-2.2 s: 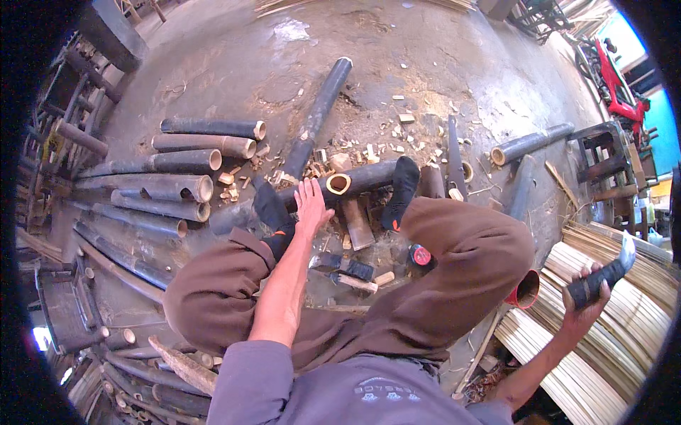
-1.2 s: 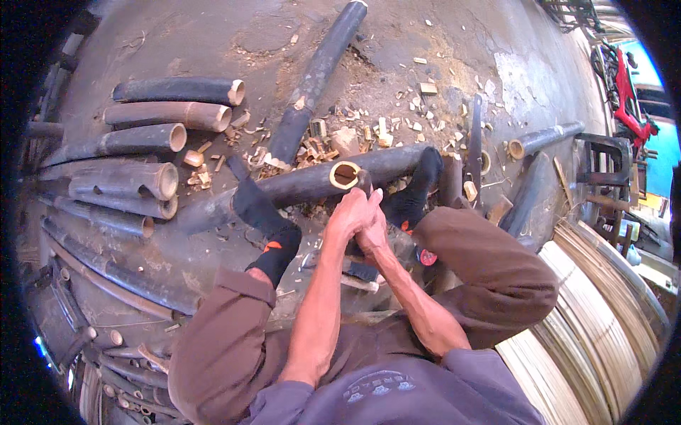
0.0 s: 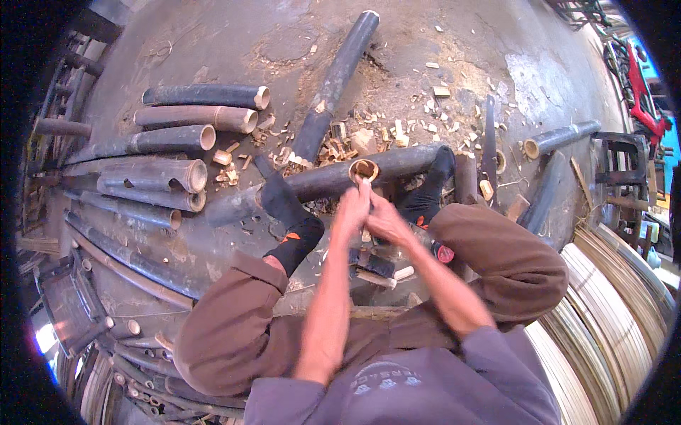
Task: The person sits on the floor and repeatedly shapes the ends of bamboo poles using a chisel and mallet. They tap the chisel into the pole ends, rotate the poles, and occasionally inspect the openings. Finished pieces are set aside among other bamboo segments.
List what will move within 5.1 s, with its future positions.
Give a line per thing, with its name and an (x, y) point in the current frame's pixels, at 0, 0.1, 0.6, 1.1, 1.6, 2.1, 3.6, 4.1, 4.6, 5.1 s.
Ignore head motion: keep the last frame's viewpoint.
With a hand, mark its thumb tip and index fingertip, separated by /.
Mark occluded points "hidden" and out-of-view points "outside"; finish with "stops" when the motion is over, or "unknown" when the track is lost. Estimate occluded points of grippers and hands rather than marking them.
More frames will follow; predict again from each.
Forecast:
curved knife with black wrapped handle: (366, 195) (371, 196) (370, 199) (348, 175) (388, 168) (351, 190) (339, 137) (386, 140) (370, 135) (356, 141)
left hand: (368, 178)/(365, 193) (364, 181)/(374, 190) (368, 181)/(371, 194) (367, 171)/(345, 178) (376, 146)/(400, 160) (349, 174)/(341, 188) (295, 116)/(309, 110) (411, 109)/(419, 105) (367, 95)/(374, 94) (367, 89)/(366, 94)
right hand: (353, 204)/(358, 174) (375, 216)/(367, 185) (362, 213)/(363, 190) (330, 180)/(348, 166) (388, 178)/(385, 167) (337, 194)/(360, 167) (320, 110)/(322, 123) (403, 111)/(402, 113) (372, 105)/(368, 104) (371, 100)/(360, 104)

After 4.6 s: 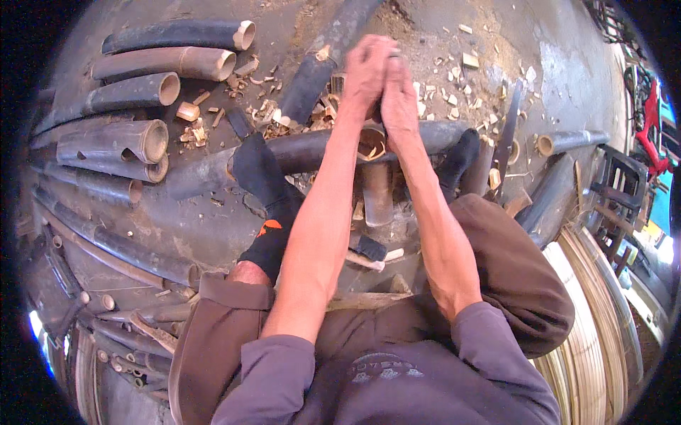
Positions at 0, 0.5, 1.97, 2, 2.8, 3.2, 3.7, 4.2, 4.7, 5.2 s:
curved knife with black wrapped handle: (378, 104) (358, 109) (336, 120) (317, 136) (367, 105) (414, 155) (317, 139) (353, 105) (367, 109) (382, 106)
left hand: (383, 54)/(391, 53) (384, 46)/(379, 50) (302, 72)/(307, 71) (286, 102)/(293, 95) (348, 45)/(344, 49) (469, 132)/(461, 124) (280, 104)/(279, 106) (351, 49)/(363, 50) (390, 53)/(377, 58) (328, 125)/(328, 132)
right hand: (388, 68)/(379, 63) (387, 60)/(368, 61) (309, 108)/(301, 91) (301, 127)/(294, 107) (362, 64)/(343, 68) (457, 137)/(443, 114) (300, 112)/(289, 110) (358, 68)/(360, 60) (386, 70)/(366, 76) (366, 81)/(368, 67)

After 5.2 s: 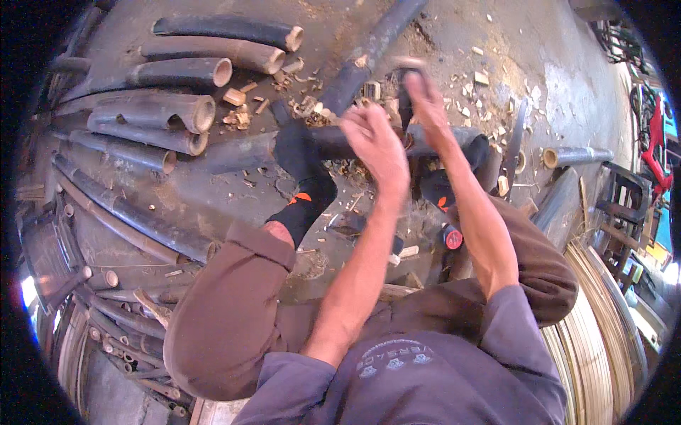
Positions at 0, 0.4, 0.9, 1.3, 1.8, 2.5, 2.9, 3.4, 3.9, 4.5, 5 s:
curved knife with black wrapped handle: (406, 104) (429, 181) (403, 169) (409, 170) (409, 163) (427, 139) (399, 174) (384, 175) (359, 159) (424, 143) (364, 145)
left hand: (364, 112)/(363, 120) (431, 158)/(442, 168) (419, 183)/(386, 162) (413, 156)/(408, 169) (427, 168)/(400, 178) (419, 117)/(431, 138) (406, 152)/(389, 167) (389, 157)/(389, 171) (381, 147)/(354, 153) (417, 123)/(427, 143) (366, 123)/(351, 131)
right hand: (396, 81)/(396, 73) (424, 218)/(444, 191) (374, 178)/(414, 159) (402, 179)/(411, 155) (388, 182)/(408, 163) (427, 156)/(419, 133) (392, 191)/(387, 156) (381, 193)/(383, 154) (345, 153)/(375, 135) (420, 162)/(414, 139) (360, 137)/(378, 129)

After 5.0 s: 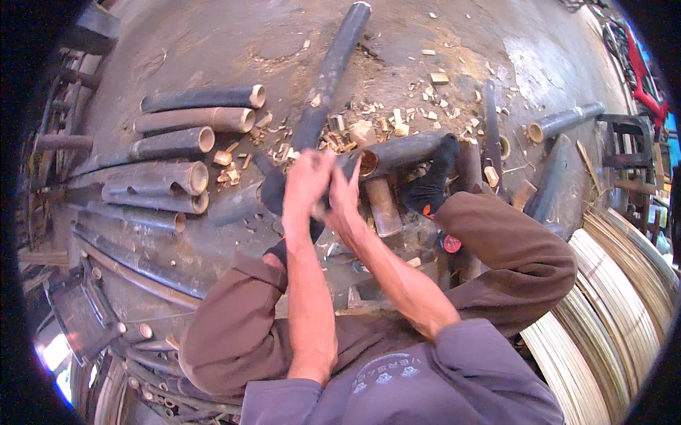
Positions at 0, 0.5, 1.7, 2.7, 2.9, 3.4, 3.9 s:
curved knife with black wrapped handle: (345, 172) (386, 188) (374, 127) (341, 139) (329, 148) (334, 140) (335, 142)
left hand: (337, 152)/(329, 162) (331, 132)/(335, 134) (357, 77)/(365, 82) (332, 88)/(338, 89) (299, 125)/(306, 122) (312, 107)/(317, 106) (319, 103)/(323, 103)
right hand: (337, 166)/(357, 155) (396, 218)/(400, 181) (365, 89)/(361, 97) (335, 99)/(337, 96) (307, 137)/(308, 126) (320, 121)/(318, 115) (325, 119)/(325, 112)

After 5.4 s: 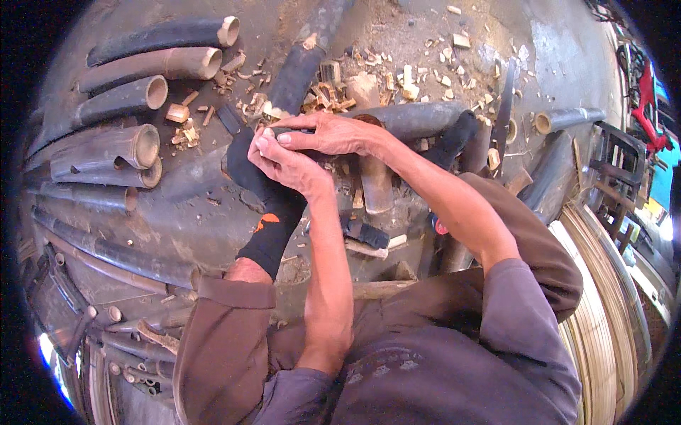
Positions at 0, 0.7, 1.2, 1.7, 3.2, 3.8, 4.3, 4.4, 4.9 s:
curved knife with black wrapped handle: (311, 138) (364, 115) (305, 152) outside (411, 260) (424, 191) (425, 204) (510, 270) hidden
left hand: (264, 123)/(266, 119) (452, 81)/(443, 79) (273, 121)/(266, 120) (405, 141)/(419, 149) (405, 127)/(396, 150) (368, 144)/(356, 157) (346, 106)/(322, 96) (353, 126)/(333, 113) (383, 119)/(372, 113)
right hand: (285, 129)/(276, 120) (436, 92)/(422, 85) (294, 116)/(285, 103) (405, 218)/(439, 176) (392, 171)/(392, 132) (368, 189)/(357, 152) (348, 166)/(361, 130) (392, 186)/(407, 144) (599, 216)/(616, 195)

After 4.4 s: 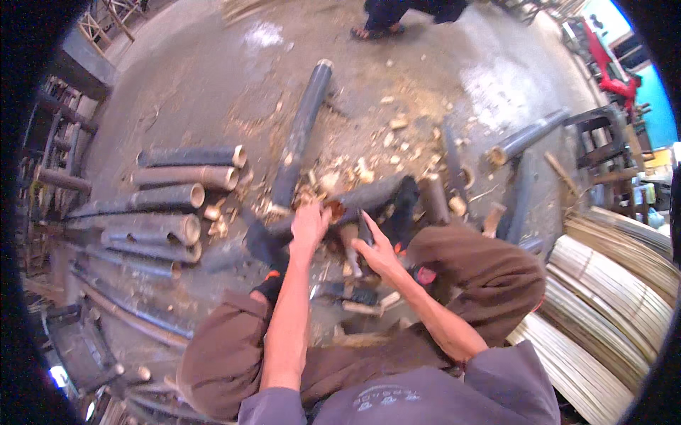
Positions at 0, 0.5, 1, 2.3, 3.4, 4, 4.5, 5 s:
curved knife with black wrapped handle: (364, 229) (567, 189) (479, 198) (482, 209) stops
long dark bamboo pole with scalloped end: (301, 130) (301, 130) (301, 130) (232, 132) (278, 120) (288, 124) (272, 136) (228, 171)
wooden club mallet: (493, 220) (493, 220) (493, 220) (490, 223) (619, 138) outside (499, 75) (492, 209)
left hand: (329, 210)/(316, 204) (344, 199)/(339, 198) (284, 194)/(267, 180) (279, 140)/(251, 132) (352, 171)/(296, 144) (342, 173)/(287, 150) (330, 188)/(285, 168) (333, 209)/(312, 196)
right hand: (355, 241)/(364, 212) (543, 193)/(555, 165) (466, 218)/(478, 204) (484, 266)/(493, 260) (558, 111)/(570, 48) (403, 46)/outside (487, 134)/(521, 95) (483, 230)/(504, 224)

